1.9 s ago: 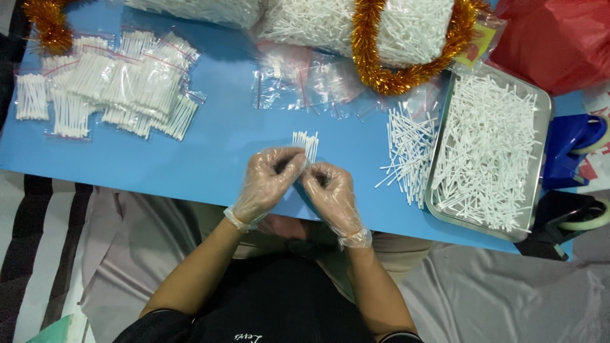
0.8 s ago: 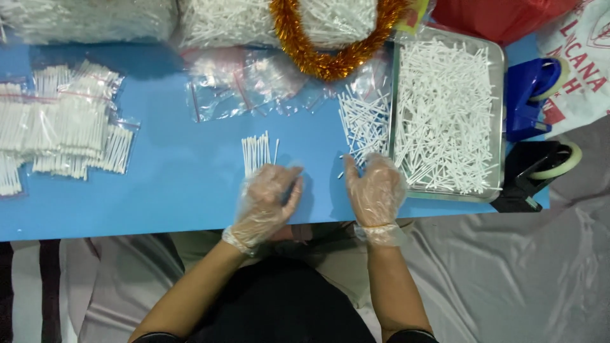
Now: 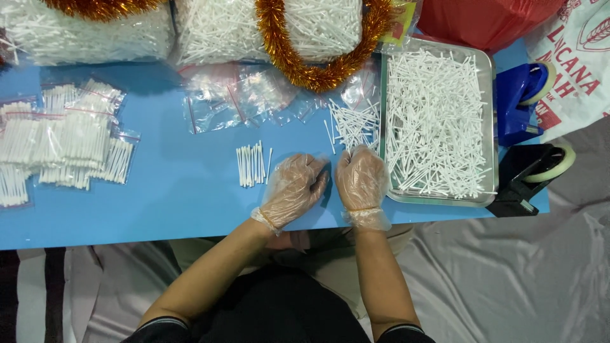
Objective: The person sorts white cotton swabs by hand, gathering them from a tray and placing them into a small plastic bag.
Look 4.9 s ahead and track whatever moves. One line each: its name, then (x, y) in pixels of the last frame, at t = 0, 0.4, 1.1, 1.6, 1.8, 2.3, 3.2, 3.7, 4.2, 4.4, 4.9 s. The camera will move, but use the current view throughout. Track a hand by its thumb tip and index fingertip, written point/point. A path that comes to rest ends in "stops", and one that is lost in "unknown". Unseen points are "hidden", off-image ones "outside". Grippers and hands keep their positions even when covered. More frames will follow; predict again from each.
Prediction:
small pinch of white cotton swabs: hidden (360, 153) (362, 145) (356, 150) (354, 154) (349, 147) (377, 142) (350, 146) (332, 153) (323, 158) (287, 164)
left hand: (325, 172)/(325, 167) (325, 171)/(325, 164) (335, 165)/(338, 154) (360, 152)/(359, 154) (360, 156)/(361, 162) (336, 156)/(337, 156) (361, 139)/(359, 139) (351, 143)/(348, 149) (333, 152)/(336, 162) (320, 164)/(324, 168) (235, 171)/(233, 166)
right hand: (347, 151)/(350, 164) (356, 150)/(354, 166) (359, 144)/(358, 147) (359, 144)/(361, 139) (356, 144)/(368, 133) (362, 140)/(368, 135) (372, 151)/(375, 144) (347, 158)/(350, 140) (347, 145)/(342, 135) (322, 156)/(321, 163) (288, 158)/(289, 165)

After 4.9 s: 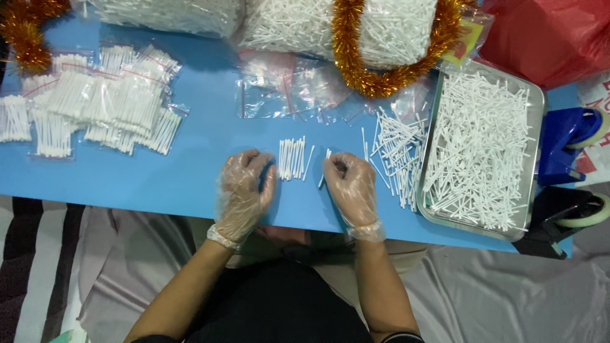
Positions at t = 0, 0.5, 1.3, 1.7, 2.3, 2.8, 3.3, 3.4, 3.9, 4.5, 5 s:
white cotton swab: hidden hidden hidden hidden (387, 162) (383, 165) (360, 161) stops
white cotton swab: hidden hidden hidden hidden hidden hidden hidden hidden hidden (418, 137) (367, 161)
left hand: (274, 166)/(272, 159) (286, 171)/(283, 160) (319, 183)/(324, 177) (323, 181)/(329, 177) (386, 158)/(387, 157) (398, 152)/(389, 164) (368, 156)/(365, 164) stops
right hand: (328, 161)/(326, 168) (321, 161)/(319, 156) (366, 136)/(387, 149) (386, 143)/(386, 155) (391, 168)/(381, 181) (395, 155)/(390, 167) (469, 148)/(462, 152) (473, 148)/(489, 144) (402, 130)/(405, 128) (406, 139)/(409, 140) (364, 166)/(366, 172)

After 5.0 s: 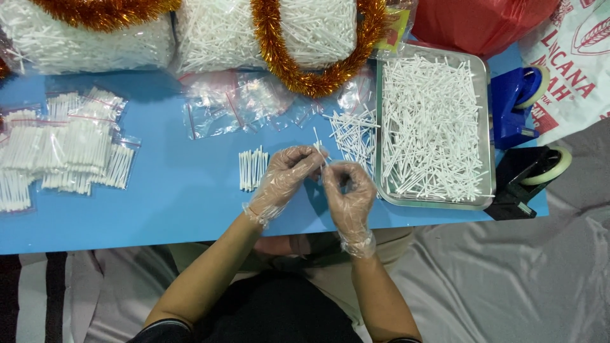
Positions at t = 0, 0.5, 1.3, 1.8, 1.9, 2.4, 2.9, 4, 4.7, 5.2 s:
row of aligned white cotton swabs: (253, 169) (253, 169) (253, 169) (253, 169) (253, 169) (263, 145) (267, 161) stops
white cotton swab: (317, 160) (313, 169) (297, 173) hidden hidden hidden hidden hidden hidden hidden
white cotton swab: (323, 159) (315, 167) (298, 173) hidden hidden hidden hidden hidden hidden hidden
small clear zip bag with red seal: hidden hidden hidden hidden hidden hidden hidden (262, 93) (253, 87) (250, 87)
left hand: (321, 154)/(320, 159) (324, 163)/(323, 167) (292, 175)/(291, 163) (278, 186)/(251, 150) (277, 184)/(253, 147) (281, 183)/(254, 140) (275, 168)/(254, 120) (245, 101)/(246, 77) (240, 70)/(237, 68) (261, 87)/(255, 33)
right hand: (322, 165)/(325, 170) (322, 161)/(317, 153) (295, 178)/(296, 189) (289, 158)/(292, 170) (290, 159)/(291, 169) (282, 160)/(280, 155) (297, 133)/(299, 128) (278, 87)/(281, 85) (254, 75)/(256, 83) (259, 91)/(252, 106)

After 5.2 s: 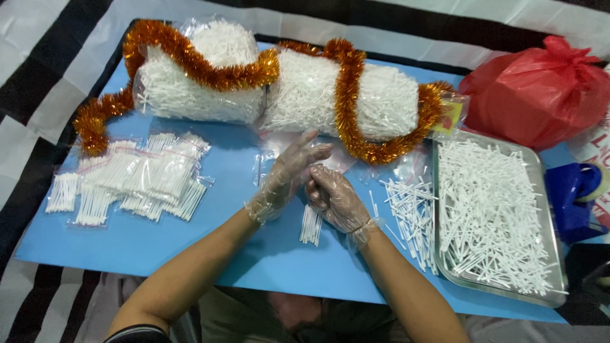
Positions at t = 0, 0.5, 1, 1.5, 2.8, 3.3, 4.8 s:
small clear zip bag with red seal: (311, 167) (299, 175) (297, 171) (299, 173) (311, 177) stops
left hand: (322, 169)/(323, 130) (293, 144)/(307, 140) (290, 143)/(308, 145) (296, 148)/(312, 147) (305, 153)/(318, 149) (298, 151)/(321, 150) (302, 155)/(327, 154)
right hand: (315, 170)/(307, 181) (311, 173)/(309, 189) (305, 181)/(308, 166) (311, 182)/(306, 169) (324, 175)/(322, 174) (317, 183)/(311, 175) (314, 186)/(310, 175)

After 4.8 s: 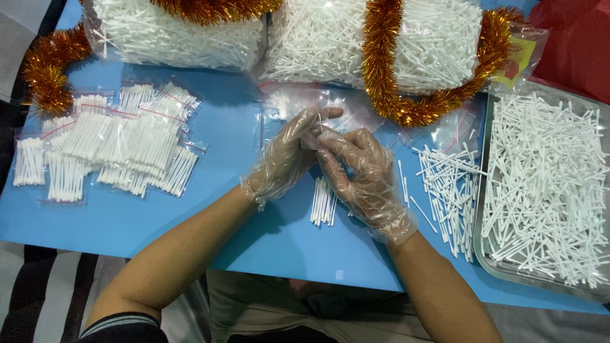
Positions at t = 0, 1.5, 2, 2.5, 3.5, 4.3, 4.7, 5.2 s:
small clear zip bag with red seal: (317, 136) (332, 137) (334, 138) (336, 139) (348, 149) (349, 133) stops
left hand: (309, 111)/(340, 109) (351, 153)/(340, 104) (358, 158)/(345, 103) (349, 166)/(351, 106) (357, 178)/(356, 129) (340, 131)/(344, 131) (347, 135)/(350, 136) (352, 142)/(346, 134)
right hand: (323, 153)/(319, 139) (350, 138)/(349, 151) (353, 137)/(346, 134) (350, 135)/(347, 145) (341, 152)/(338, 143) (355, 129)/(355, 128) (352, 131)/(352, 132) (351, 131)/(350, 133)

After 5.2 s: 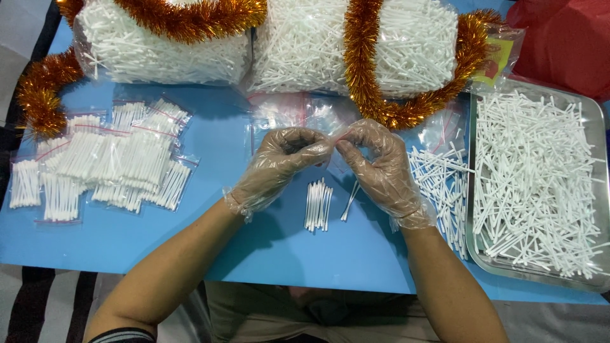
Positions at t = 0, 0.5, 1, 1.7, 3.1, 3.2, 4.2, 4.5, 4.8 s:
small clear zip bag with red seal: (334, 144) (333, 144) (331, 145) (327, 141) (326, 147) (326, 144) (325, 138) (307, 147) (303, 140)
left hand: (337, 149)/(333, 142) (332, 144)/(331, 144) (331, 143)/(330, 145) (334, 141)/(337, 142) (334, 152)/(328, 152) (332, 151)/(328, 153) (320, 138)/(337, 125) (304, 120)/(315, 109) (284, 105)/(314, 107)
right hand: (337, 139)/(336, 141) (336, 141)/(335, 141) (332, 144)/(332, 141) (332, 146)/(326, 143) (328, 152)/(317, 148) (330, 148)/(323, 147) (335, 151)/(336, 148) (306, 158)/(309, 158) (302, 148)/(316, 159)

